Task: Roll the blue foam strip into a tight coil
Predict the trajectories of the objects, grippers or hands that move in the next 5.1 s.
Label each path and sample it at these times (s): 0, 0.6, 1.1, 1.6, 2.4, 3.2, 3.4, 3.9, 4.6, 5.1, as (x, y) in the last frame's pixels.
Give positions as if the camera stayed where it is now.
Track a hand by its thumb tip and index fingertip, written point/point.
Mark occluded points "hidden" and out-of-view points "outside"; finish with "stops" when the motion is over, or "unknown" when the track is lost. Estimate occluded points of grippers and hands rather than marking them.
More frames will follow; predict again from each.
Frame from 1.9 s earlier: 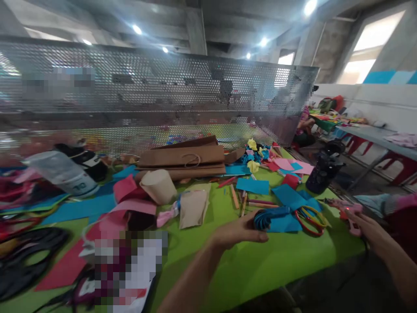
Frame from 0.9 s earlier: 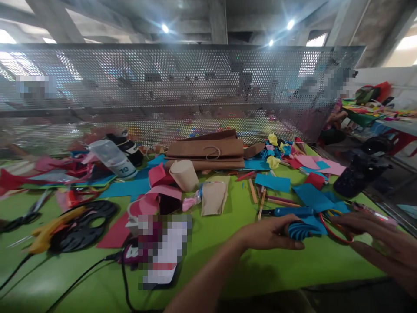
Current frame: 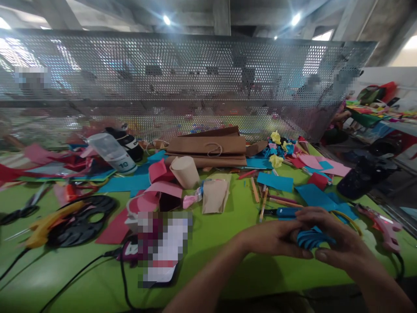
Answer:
coiled blue foam piece: (311, 239) (316, 244) (317, 243) (311, 236) (313, 235) (314, 240) (313, 237) (291, 205) (261, 181) (239, 175)
left hand: (320, 266)/(322, 238) (319, 266)/(314, 246) (314, 257)/(303, 241) (318, 262)/(309, 238) (316, 260)/(316, 229) (322, 274)/(318, 240) (321, 273)/(323, 236) (302, 230)/(298, 204) (270, 196)/(267, 189) (249, 184)/(243, 182)
right hand: (313, 250)/(302, 222) (318, 261)/(302, 222) (321, 252)/(311, 225) (318, 246)/(310, 227) (312, 243)/(305, 216) (318, 252)/(306, 229) (320, 253)/(301, 222) (306, 205)/(300, 196) (294, 182)/(292, 177) (289, 188)/(286, 189)

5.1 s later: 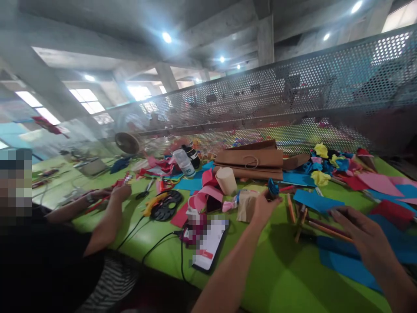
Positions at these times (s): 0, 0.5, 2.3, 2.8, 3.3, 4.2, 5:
left hand: (283, 199)/(278, 196) (281, 202)/(277, 199) (305, 205)/(311, 193) (321, 213)/(320, 190) (304, 205)/(300, 185) (301, 201)/(306, 209) (301, 202)/(306, 207)

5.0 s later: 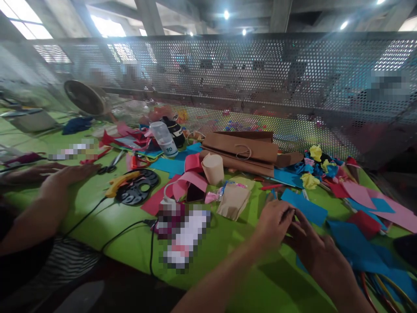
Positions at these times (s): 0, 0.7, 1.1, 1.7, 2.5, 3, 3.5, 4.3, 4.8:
left hand: (294, 211)/(297, 216) (293, 212)/(296, 217) (294, 212)/(297, 217) (298, 213)/(301, 215) (290, 211)/(287, 222) unknown
right hand: (315, 235)/(296, 213) (317, 231)/(293, 213) (318, 229)/(295, 214) (327, 229)/(296, 213) (330, 227)/(296, 213) (336, 223)/(307, 214) (331, 233)/(302, 223) (315, 251)/(290, 214) (304, 238)/(303, 220)

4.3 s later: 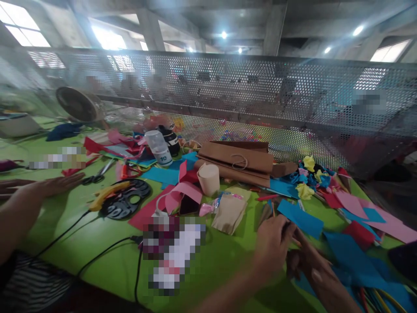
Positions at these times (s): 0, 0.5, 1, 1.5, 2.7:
tan paper piece: (229, 214) (229, 214) (229, 214) (229, 212) (307, 253)
left hand: (293, 226)/(292, 235) (302, 242)/(303, 241) (248, 208)/(244, 202) (234, 217)/(235, 216) (265, 224)/(258, 208)
right hand: (314, 266)/(287, 227) (303, 253)/(301, 233) unknown

